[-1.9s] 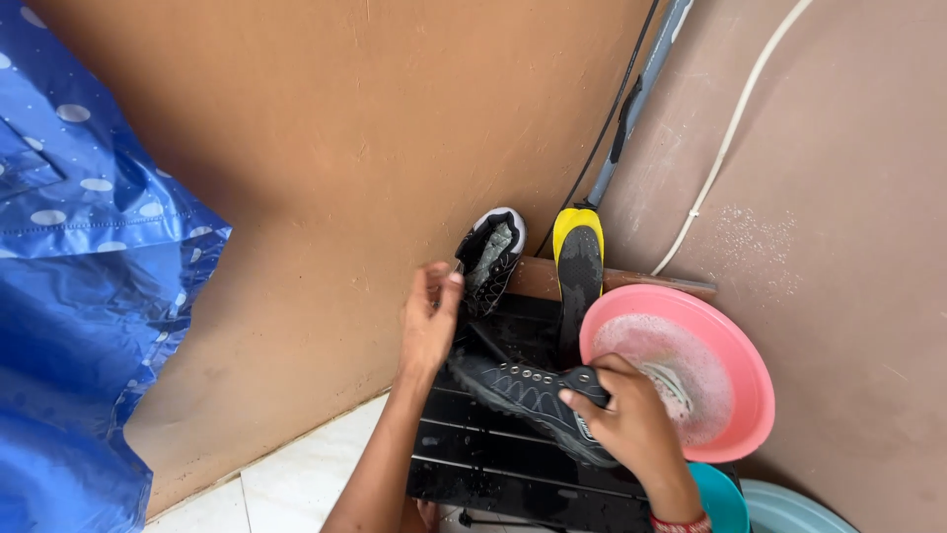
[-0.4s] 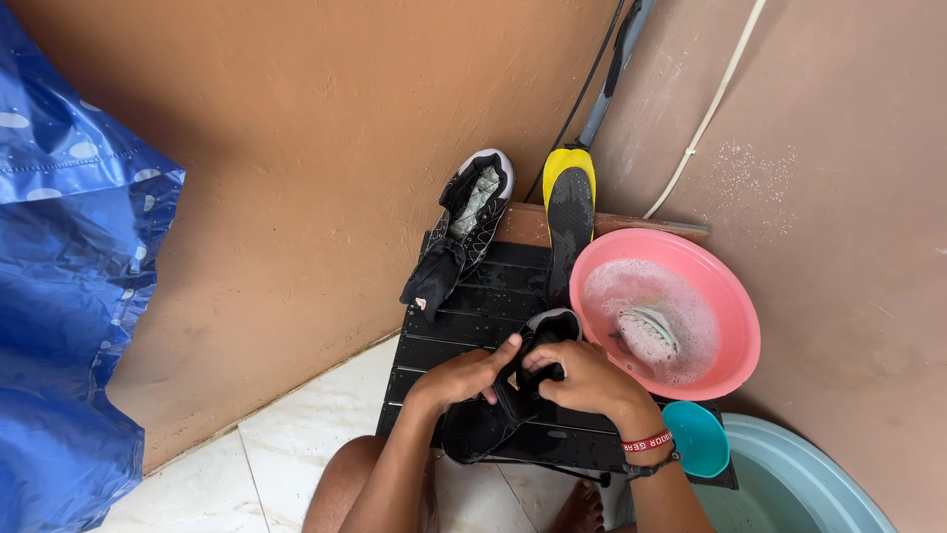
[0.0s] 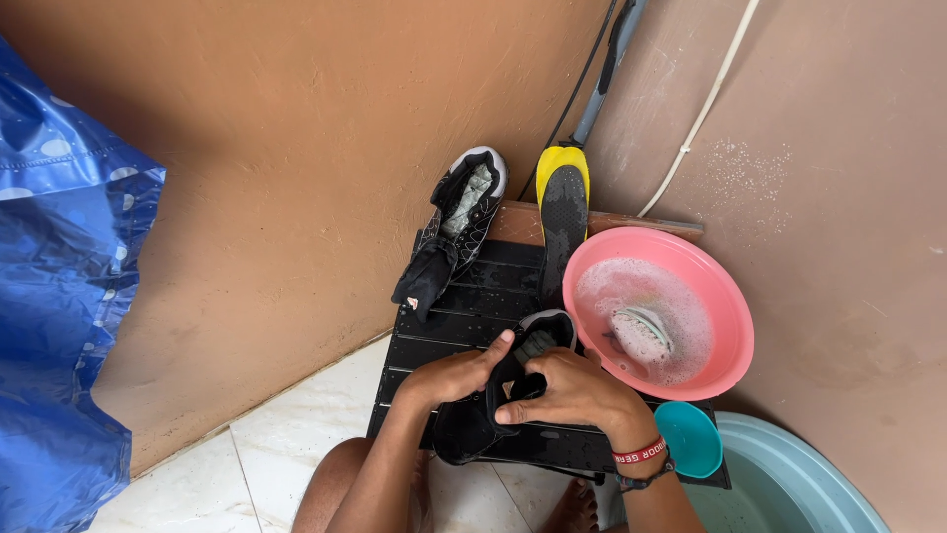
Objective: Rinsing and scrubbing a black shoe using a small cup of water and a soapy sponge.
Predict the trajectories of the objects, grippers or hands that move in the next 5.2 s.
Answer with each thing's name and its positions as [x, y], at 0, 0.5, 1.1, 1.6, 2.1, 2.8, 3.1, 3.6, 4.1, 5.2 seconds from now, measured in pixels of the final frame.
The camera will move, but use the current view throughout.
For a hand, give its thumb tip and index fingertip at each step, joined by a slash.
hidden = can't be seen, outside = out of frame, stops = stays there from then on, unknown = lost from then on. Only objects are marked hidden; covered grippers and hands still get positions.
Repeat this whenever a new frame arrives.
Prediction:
black shoe: [500, 391] [499, 390] [505, 390] [511, 393] [508, 380] [503, 377] [503, 374] [509, 376] [502, 379] [522, 360]
left hand: [511, 324]/[498, 397] [513, 332]/[493, 363] [532, 388]/[507, 358] [513, 386]/[508, 364] [507, 417]/[500, 372] [491, 401]/[475, 347] [484, 383]/[476, 350] [486, 389]/[484, 360] [508, 357]/[493, 303] [553, 388]/[528, 308]
right hand: [489, 419]/[521, 385] [529, 386]/[538, 389] [541, 341]/[530, 332] [530, 353]/[544, 326] [541, 353]/[531, 328] [531, 330]/[524, 319] [539, 338]/[533, 325] [546, 355]/[539, 327] [537, 343]/[536, 343] [621, 351]/[635, 340]

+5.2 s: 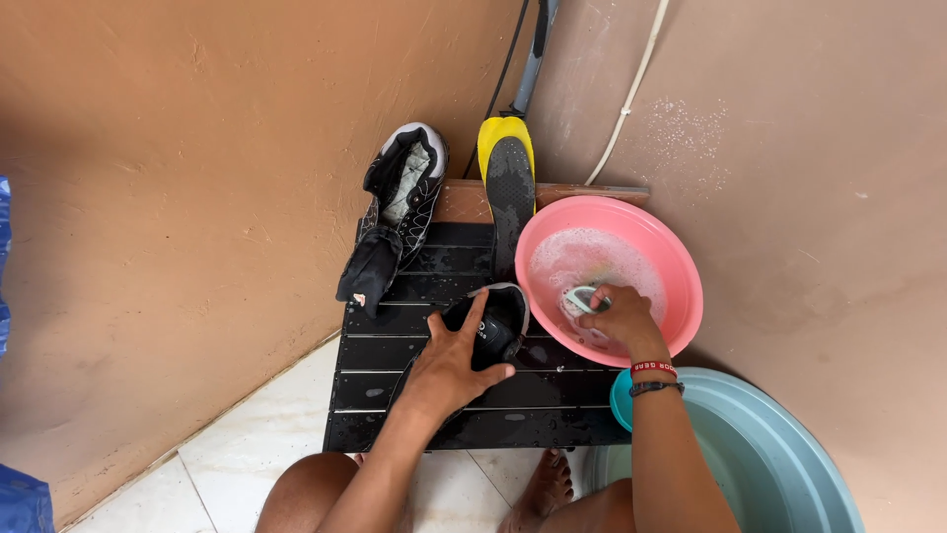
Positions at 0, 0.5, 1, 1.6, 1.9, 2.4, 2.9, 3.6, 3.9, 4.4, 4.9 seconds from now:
black shoe: [476, 349] [481, 351] [470, 367] [470, 372] [469, 378] [463, 369] [439, 368] [450, 361] [449, 364] [451, 358] [458, 363]
mint green scrub brush: [586, 303] [586, 307] [585, 302] [584, 311] [582, 309] [564, 303] [463, 359] [494, 320] [481, 343] [497, 303] [492, 310]
left hand: [511, 375]/[479, 294] [492, 370]/[497, 305] [501, 345]/[493, 322] [495, 336]/[495, 323] [510, 328]/[508, 328] [485, 326]/[489, 304] [466, 308]/[474, 288] [463, 309]/[476, 288] [468, 309]/[478, 290] [458, 300]/[469, 286] [478, 357]/[471, 268]
right hand: [578, 324]/[591, 311] [578, 312]/[589, 290] [591, 282]/[591, 298] [572, 289]/[590, 309] [571, 291]/[587, 308] [549, 305]/[566, 312] [453, 381]/[468, 372] [474, 341]/[501, 337] [466, 364]/[486, 353] [478, 307]/[492, 309] [477, 299]/[486, 312]

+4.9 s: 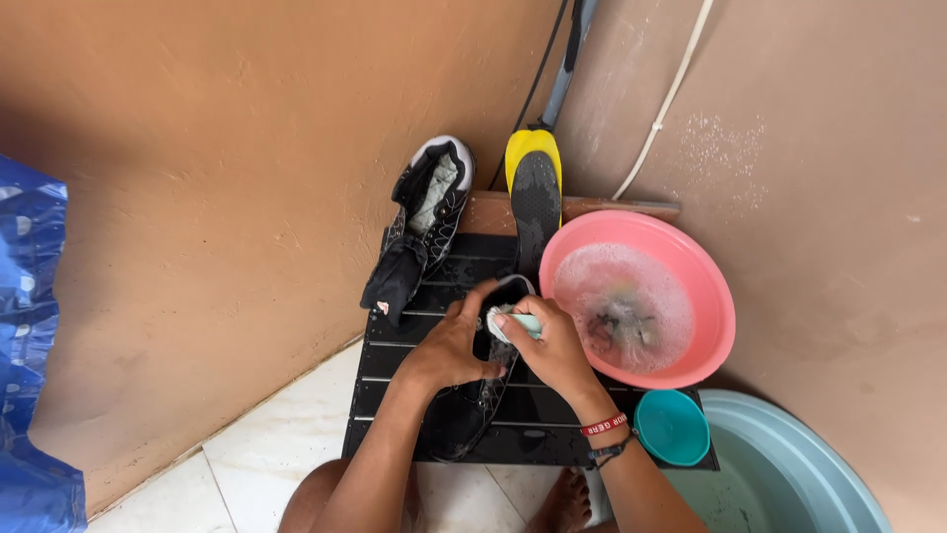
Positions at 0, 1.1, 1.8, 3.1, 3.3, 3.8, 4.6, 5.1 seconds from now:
black shoe: [478, 378] [472, 373] [475, 373] [476, 372] [469, 365] [465, 356] [462, 358] [464, 344]
mint green scrub brush: [513, 324] [518, 307] [515, 310] [528, 308] [511, 317] [501, 326] [491, 337] [465, 380]
left hand: [498, 372]/[493, 281] [488, 362]/[482, 289] [490, 363]/[488, 295] [486, 353]/[480, 296] [480, 340]/[463, 285] [473, 320]/[452, 265] [471, 325]/[458, 270] [464, 318]/[445, 257]
right hand: [498, 313]/[508, 326] [497, 308]/[512, 314] [500, 307]/[508, 321] [516, 300]/[520, 318] [509, 312]/[513, 330] [480, 339]/[500, 352] [474, 357]/[504, 364] [441, 414]/[464, 407]

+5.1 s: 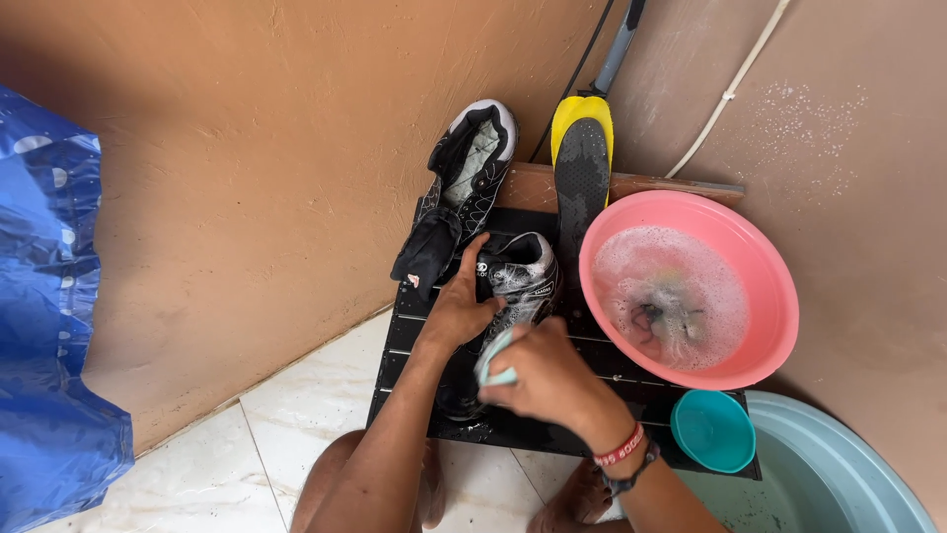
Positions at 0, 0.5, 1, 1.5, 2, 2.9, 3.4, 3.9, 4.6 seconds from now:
black shoe: [499, 326] [502, 330] [510, 332] [513, 337] [503, 345] [526, 337] stops
mint green scrub brush: [497, 364] [477, 412] [497, 385] [519, 360] [638, 320] [455, 405] [460, 403] [463, 438] [472, 407]
left hand: [500, 299]/[485, 233] [503, 306]/[495, 243] [516, 315]/[514, 259] [526, 333]/[529, 270] [498, 302]/[478, 277] [496, 365]/[485, 314] [498, 365]/[487, 315] [498, 365]/[486, 318] [485, 358]/[483, 329]
right hand: [470, 397]/[494, 391] [467, 444]/[491, 443] [475, 403]/[490, 404] [503, 375]/[526, 376] [643, 284]/[644, 313] [463, 417]/[458, 412] [462, 419]/[462, 407] [470, 450]/[455, 439] [482, 421]/[473, 413]

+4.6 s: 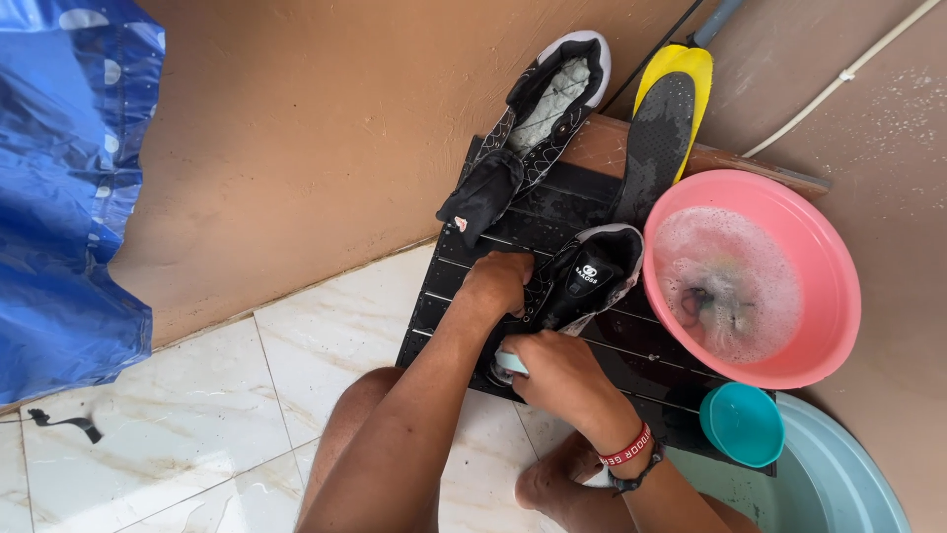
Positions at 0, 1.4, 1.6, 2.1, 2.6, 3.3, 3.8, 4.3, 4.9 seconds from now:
black shoe: [565, 305] [589, 302] [579, 332] [569, 336] [578, 333] [566, 328] [571, 326] [583, 324] [583, 330]
mint green scrub brush: [512, 363] [707, 300] [707, 299] [707, 293] [630, 267] [641, 278] [645, 270] [707, 319] [695, 303]
left hand: [522, 314]/[523, 285] [574, 302]/[600, 294] [578, 360]/[601, 349] [608, 305]/[612, 301] [589, 314]/[596, 307] [595, 281]/[581, 268] [597, 321]/[587, 277] [613, 313]/[599, 272] [622, 310]/[598, 275]
right hand: [521, 378]/[511, 368] [689, 315]/[688, 306] [689, 311]/[686, 305] [683, 315]/[687, 288] [605, 300]/[631, 270] [611, 308]/[622, 281] [616, 297]/[627, 272] [701, 295]/[693, 309] [684, 297]/[679, 303]

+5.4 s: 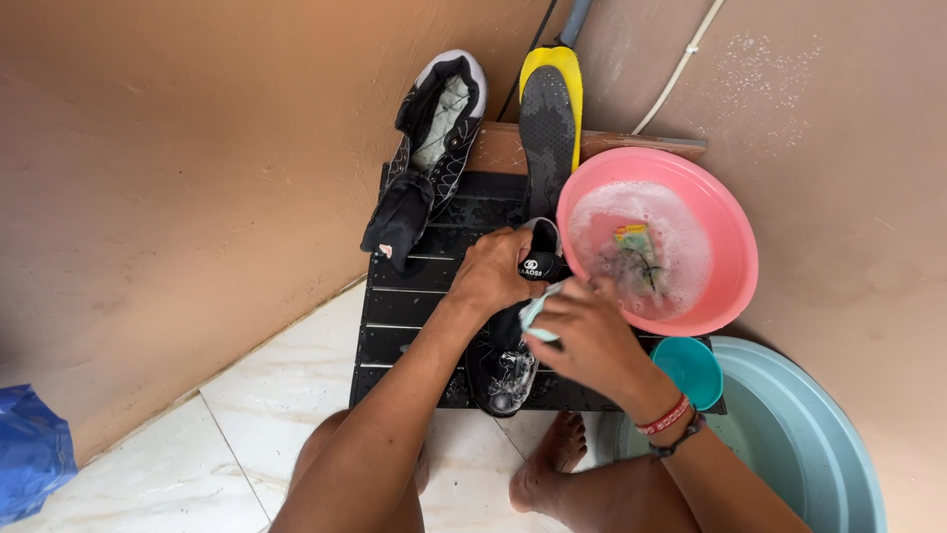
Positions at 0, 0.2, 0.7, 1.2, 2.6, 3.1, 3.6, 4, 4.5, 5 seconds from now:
mint green scrub brush: [540, 314] [512, 363] [545, 312] [505, 363] [557, 282] [551, 313] [551, 297] [542, 317] [526, 332] [560, 299]
left hand: [542, 292]/[520, 265] [541, 290]/[518, 267] [546, 289]/[515, 271] [550, 278]/[513, 274] [536, 273]/[526, 274] [535, 288]/[527, 279] [535, 286]/[527, 276] [542, 275]/[525, 271] [560, 271]/[548, 270] [545, 270]/[568, 257]
right hand: [531, 339]/[537, 339] [505, 390]/[515, 390] [533, 334]/[548, 337] [495, 394]/[502, 392] [552, 298]/[565, 300] [541, 364]/[547, 362] [546, 320]/[550, 314] [532, 321]/[550, 325] [499, 387]/[496, 375] [540, 313]/[549, 307]

